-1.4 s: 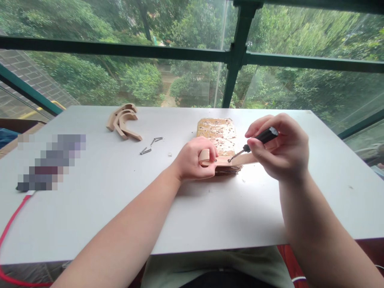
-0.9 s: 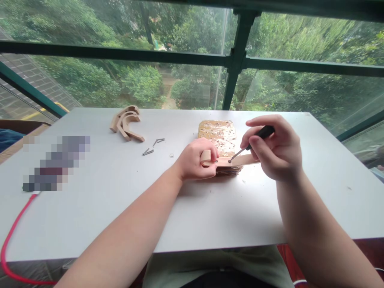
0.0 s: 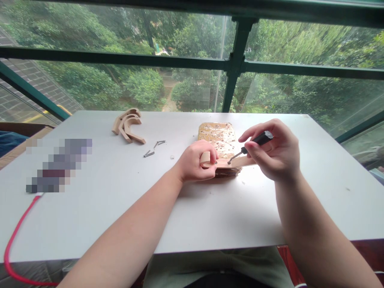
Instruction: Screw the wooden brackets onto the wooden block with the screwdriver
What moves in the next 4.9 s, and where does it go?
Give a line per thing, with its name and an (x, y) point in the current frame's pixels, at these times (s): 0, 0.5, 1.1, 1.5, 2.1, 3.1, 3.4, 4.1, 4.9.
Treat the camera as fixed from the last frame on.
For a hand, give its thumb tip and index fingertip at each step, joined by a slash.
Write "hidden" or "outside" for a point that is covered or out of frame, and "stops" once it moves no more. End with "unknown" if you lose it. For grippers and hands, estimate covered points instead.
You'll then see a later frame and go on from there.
right hand: (245, 145)/(251, 141) (241, 143)/(246, 121) (248, 141)/(253, 133) (250, 143)/(251, 130) (240, 147)/(249, 145) (240, 146)/(248, 129) (244, 142)/(252, 130) (239, 148)/(251, 142) (251, 142)/(254, 139)

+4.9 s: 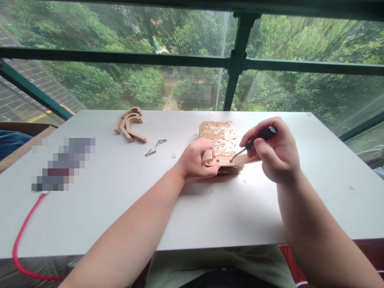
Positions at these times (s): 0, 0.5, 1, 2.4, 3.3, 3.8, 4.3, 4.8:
right hand: (253, 140)/(255, 137) (249, 145)/(255, 140) (249, 145)/(254, 140) (245, 144)/(252, 137) (247, 143)/(255, 138) (254, 134)/(257, 135) (252, 135)/(256, 136) (247, 135)/(257, 141)

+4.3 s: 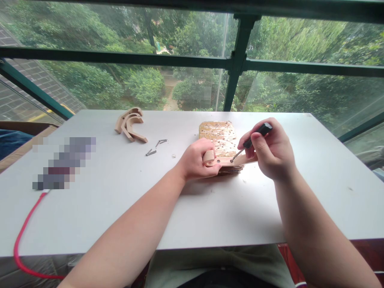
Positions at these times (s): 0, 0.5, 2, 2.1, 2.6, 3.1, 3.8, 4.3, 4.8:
right hand: (252, 136)/(255, 136) (247, 136)/(257, 142) (254, 133)/(257, 127) (255, 133)/(259, 128) (252, 135)/(255, 129) (254, 145)/(254, 122) (242, 148)/(250, 138) (241, 147)/(248, 145) (244, 141)/(251, 147)

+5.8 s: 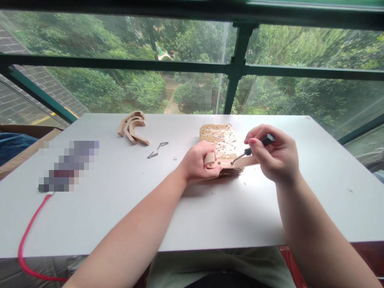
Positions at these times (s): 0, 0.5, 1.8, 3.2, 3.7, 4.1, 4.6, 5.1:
right hand: (250, 141)/(252, 147) (250, 139)/(254, 130) (245, 137)/(256, 144) (247, 134)/(255, 132) (251, 135)/(258, 132) (244, 143)/(250, 140) (241, 140)/(248, 144) (242, 141)/(245, 134)

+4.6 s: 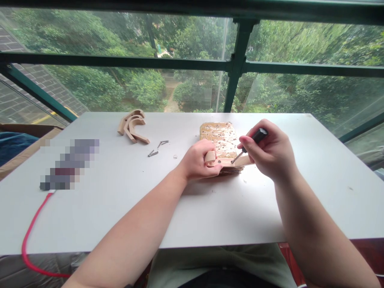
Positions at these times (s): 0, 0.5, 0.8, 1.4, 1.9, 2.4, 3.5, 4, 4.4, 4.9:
black-handled screwdriver: (251, 143) (251, 142) (251, 143) (252, 143) (254, 142) (254, 143) (250, 144) (253, 146) (255, 149) (257, 147)
right hand: (241, 138)/(248, 142) (242, 139)/(245, 131) (250, 141)/(245, 135) (244, 140)/(254, 144) (245, 138)/(253, 122) (256, 143)/(253, 128) (242, 146)/(248, 147) (241, 144)/(251, 153) (242, 142)/(259, 155) (241, 141)/(246, 145)

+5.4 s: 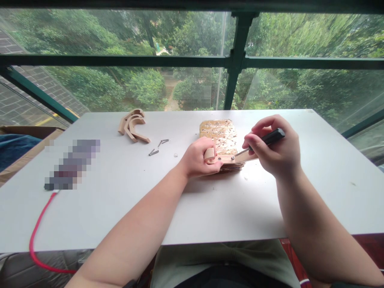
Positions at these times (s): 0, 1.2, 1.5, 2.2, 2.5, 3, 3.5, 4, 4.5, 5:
black-handled screwdriver: (260, 143) (253, 145) (250, 141) (247, 143) (248, 142) (254, 139) stops
right hand: (245, 137)/(255, 134) (234, 144)/(246, 140) (232, 142)/(240, 130) (244, 135)/(239, 145) (239, 135)/(244, 145) (245, 134)/(247, 121) (252, 133)/(251, 136) (244, 138)/(247, 139) (242, 139)/(242, 122) (253, 141)/(247, 138)

